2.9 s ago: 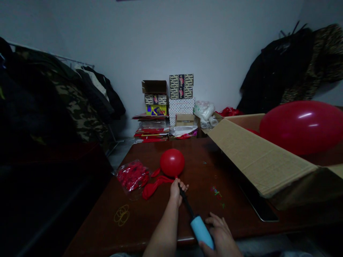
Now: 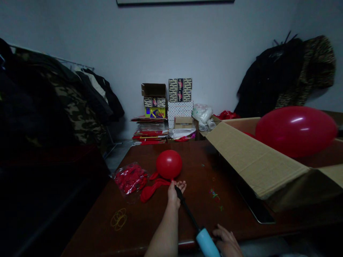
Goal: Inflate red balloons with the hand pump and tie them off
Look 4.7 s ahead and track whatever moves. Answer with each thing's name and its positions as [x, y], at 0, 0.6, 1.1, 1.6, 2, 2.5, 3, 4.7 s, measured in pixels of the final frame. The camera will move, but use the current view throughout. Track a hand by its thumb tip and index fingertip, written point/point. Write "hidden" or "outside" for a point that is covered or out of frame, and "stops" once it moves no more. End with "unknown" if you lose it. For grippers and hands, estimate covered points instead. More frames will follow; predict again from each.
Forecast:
blue and black hand pump: [202, 234] [189, 214] [201, 235] [201, 235] [190, 214] [196, 228] [205, 241] [197, 232]
right hand: [209, 255]/[210, 246] [189, 218]/[192, 212] outside/[212, 250] [210, 253]/[209, 247] [189, 217]/[193, 213] [201, 248]/[204, 237] outside [203, 251]/[205, 245]

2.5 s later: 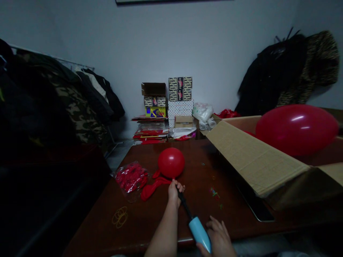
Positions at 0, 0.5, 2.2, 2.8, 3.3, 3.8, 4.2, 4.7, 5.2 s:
blue and black hand pump: [196, 226] [204, 239] [197, 230] [190, 215] [205, 241] [201, 237] [189, 213] [198, 228] [203, 241]
right hand: [200, 245]/[204, 235] [213, 256]/[214, 255] [202, 248]/[205, 243] [189, 217]/[192, 213] unknown

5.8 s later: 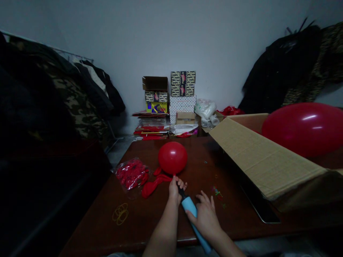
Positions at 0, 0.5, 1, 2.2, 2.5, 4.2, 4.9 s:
blue and black hand pump: [191, 211] [201, 227] [206, 236] [208, 239] [207, 240] [206, 239] [191, 211]
right hand: [188, 208]/[194, 208] [204, 241]/[208, 231] [210, 254]/[215, 250] outside/[216, 247] [208, 256]/[215, 255] outside/[215, 252] [189, 211]/[193, 208]

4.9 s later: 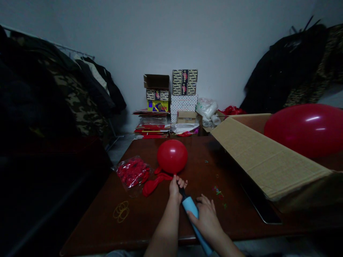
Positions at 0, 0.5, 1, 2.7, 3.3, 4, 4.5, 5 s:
blue and black hand pump: [192, 211] [201, 227] [206, 238] [205, 238] [190, 210] [210, 241] [202, 229] [190, 209]
right hand: [190, 211]/[194, 208] [204, 241]/[207, 231] [208, 254]/[214, 247] unknown

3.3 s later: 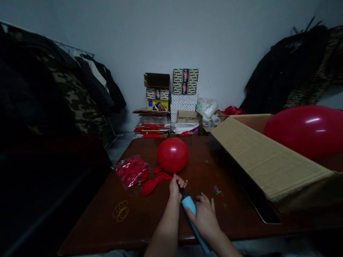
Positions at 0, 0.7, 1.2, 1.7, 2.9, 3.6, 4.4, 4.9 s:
blue and black hand pump: [191, 210] [210, 241] [202, 229] [190, 209] [210, 237] [191, 208] [209, 238] [201, 224]
right hand: [189, 208]/[193, 205] outside/[216, 245] [203, 242]/[205, 230] [188, 207]/[192, 204] [212, 254]/[216, 246] [189, 206]/[192, 203] [212, 256]/[216, 245] [201, 232]/[206, 225]

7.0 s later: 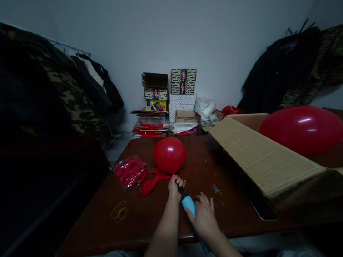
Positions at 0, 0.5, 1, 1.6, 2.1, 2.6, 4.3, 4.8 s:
blue and black hand pump: [190, 208] [206, 233] [206, 235] [190, 208] [202, 226] [209, 238] [209, 238] [199, 221]
right hand: [189, 208]/[193, 204] [209, 249]/[213, 239] [207, 249]/[212, 240] [188, 205]/[192, 203] [203, 237]/[206, 227] unknown

